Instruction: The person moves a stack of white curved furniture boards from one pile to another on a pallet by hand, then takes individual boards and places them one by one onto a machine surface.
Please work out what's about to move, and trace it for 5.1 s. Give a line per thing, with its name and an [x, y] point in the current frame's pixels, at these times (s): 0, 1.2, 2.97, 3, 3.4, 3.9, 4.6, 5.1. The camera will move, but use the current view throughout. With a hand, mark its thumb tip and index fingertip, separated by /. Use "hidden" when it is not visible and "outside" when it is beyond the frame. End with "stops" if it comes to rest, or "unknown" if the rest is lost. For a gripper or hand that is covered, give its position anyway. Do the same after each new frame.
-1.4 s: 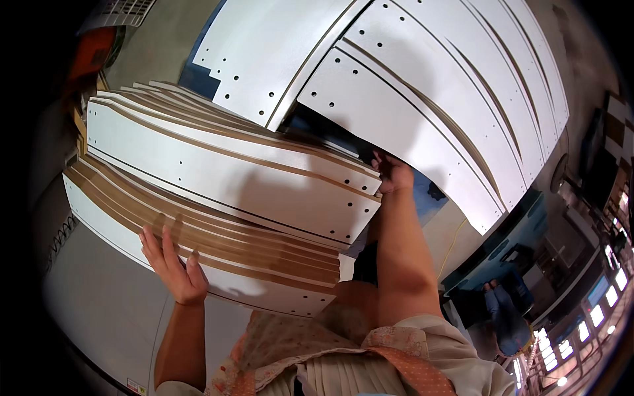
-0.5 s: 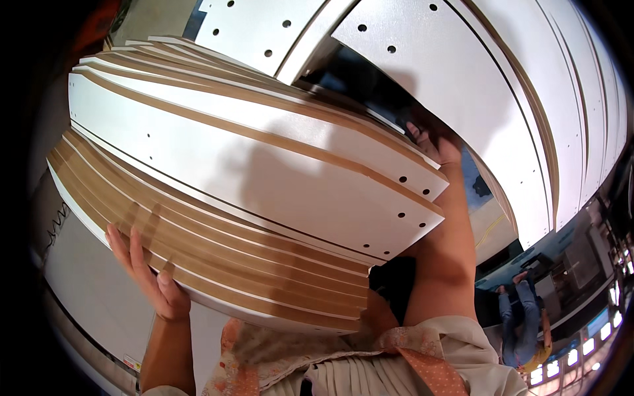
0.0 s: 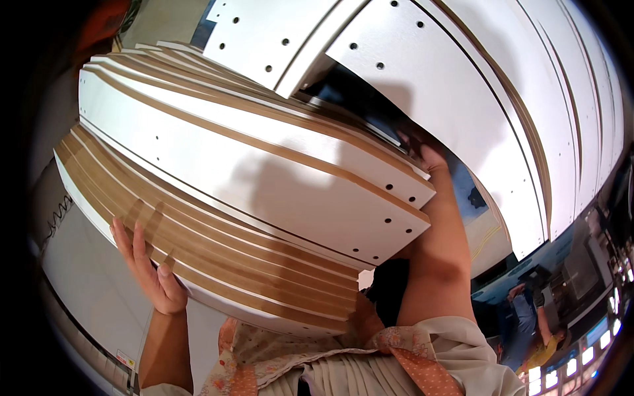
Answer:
right hand: [417, 124]/[414, 118] [406, 108]/[395, 97] [410, 128]/[408, 117] [410, 131]/[409, 119] [422, 131]/[417, 115] [415, 132]/[419, 128] [409, 127]/[409, 117] [413, 117]/[406, 107]

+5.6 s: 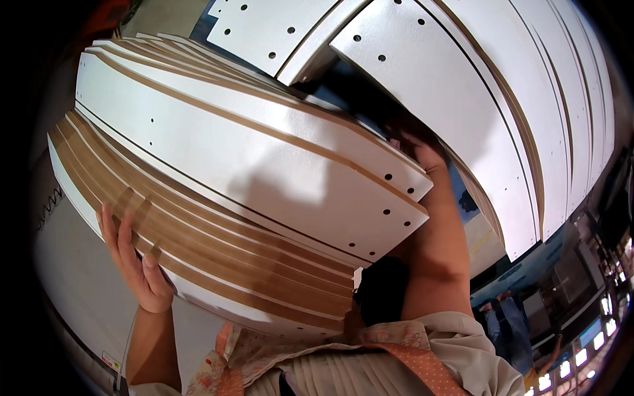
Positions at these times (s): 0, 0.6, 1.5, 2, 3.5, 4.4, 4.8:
white curved drilled board: [231, 159] [231, 159] [231, 159] [231, 159] hidden [475, 159] [478, 151]
left hand: [144, 254]/[127, 210] [144, 248]/[128, 206] [169, 226]/[145, 194] [172, 229]/[148, 200] [166, 219]/[151, 195] [155, 222]/[143, 197] [157, 224]/[144, 199]
right hand: [400, 128]/[397, 119] [426, 134]/[416, 120] [419, 238]/[433, 220] [201, 180]/[199, 91] [441, 209]/[492, 199] [476, 191]/[475, 185] [465, 176]/[454, 173]

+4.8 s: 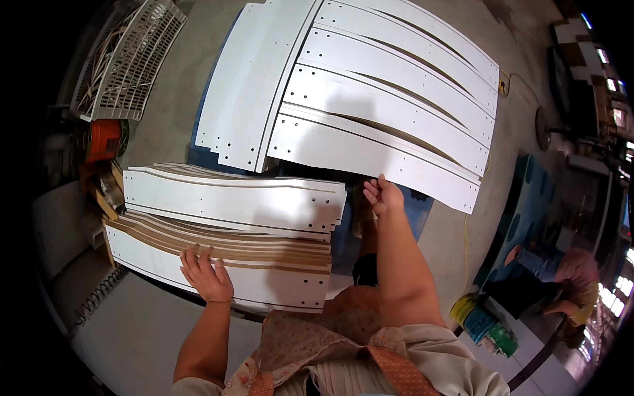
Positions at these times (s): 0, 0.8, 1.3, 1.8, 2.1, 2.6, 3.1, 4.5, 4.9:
white curved drilled board: [378, 156] [382, 154] [394, 162] [394, 162] [394, 162] [394, 162] [394, 162] hidden hidden
left hand: [217, 260]/[206, 249] [216, 260]/[204, 250] [216, 259]/[207, 250] [181, 251]/[168, 237] [223, 324]/[216, 315] [294, 345]/[289, 329] [185, 340]/[183, 331] unknown
right hand: [382, 175]/[377, 178] [385, 168]/[382, 177] [385, 221]/[385, 231] [404, 311]/[406, 314] [390, 298]/[394, 303] [438, 311]/[436, 309] [365, 282]/[367, 278] unknown

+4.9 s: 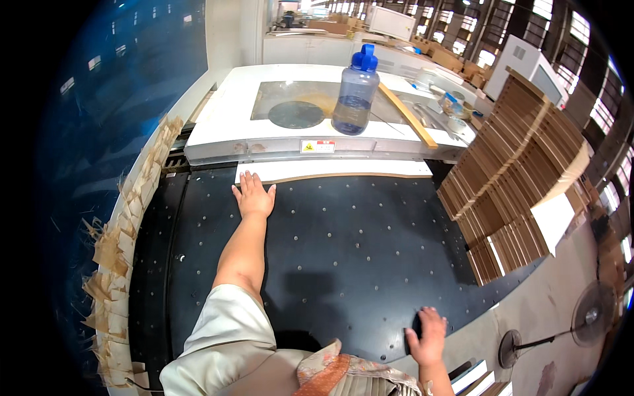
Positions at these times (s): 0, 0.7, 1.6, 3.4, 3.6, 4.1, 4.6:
white curved drilled board: [332, 168] [309, 177] [331, 269] [337, 304] stops
left hand: [274, 187]/[254, 173] [263, 210]/[239, 198] [293, 273]/[274, 250] [197, 221]/[175, 214] [196, 221]/[175, 214] [194, 219]/[178, 215] [161, 208]/[142, 208]
right hand: [403, 335]/[416, 316] [415, 331]/[425, 316] [423, 327]/[428, 315] [436, 323]/[439, 316] unknown

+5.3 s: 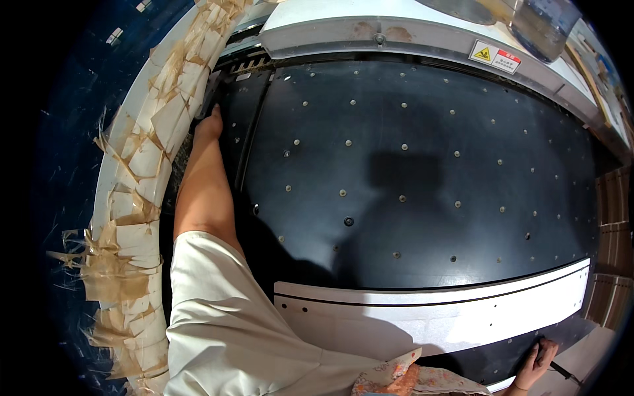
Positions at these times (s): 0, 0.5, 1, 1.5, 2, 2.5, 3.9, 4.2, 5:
thin wooden offcut strip: [212, 104] [229, 127] [331, 175] [522, 360] [502, 360] hidden hidden hidden hidden
white straight grooved board: hidden hidden hidden hidden hidden hidden hidden [561, 373] [458, 331]
left hand: [216, 104]/[207, 122] [265, 114]/[232, 128] [331, 190]/[342, 161] [511, 364]/[527, 362] [450, 371]/[481, 351] [453, 371]/[476, 344] unknown
right hand: [539, 346]/[541, 344] [537, 343]/[537, 345] [535, 342]/[536, 343] [515, 378]/[543, 364] [489, 360]/[490, 359] [574, 340]/[578, 340] unknown

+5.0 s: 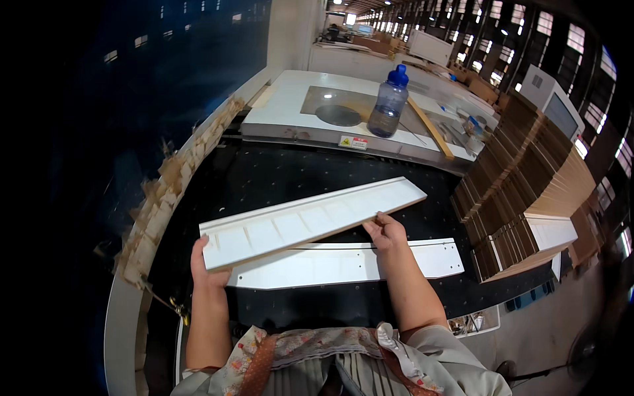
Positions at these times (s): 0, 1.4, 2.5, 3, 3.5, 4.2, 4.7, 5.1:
white straight grooved board: [315, 220] [306, 154] [335, 149] [363, 160] [403, 191] hidden hidden hidden
left hand: [204, 238]/[218, 228] [298, 178]/[291, 159] [300, 169]/[293, 162] [283, 155]/[282, 151] unknown
right hand: [380, 213]/[374, 210] [437, 301]/[451, 292] [433, 301]/[446, 294] [429, 291]/[441, 287] [427, 290]/[436, 287] outside outside outside

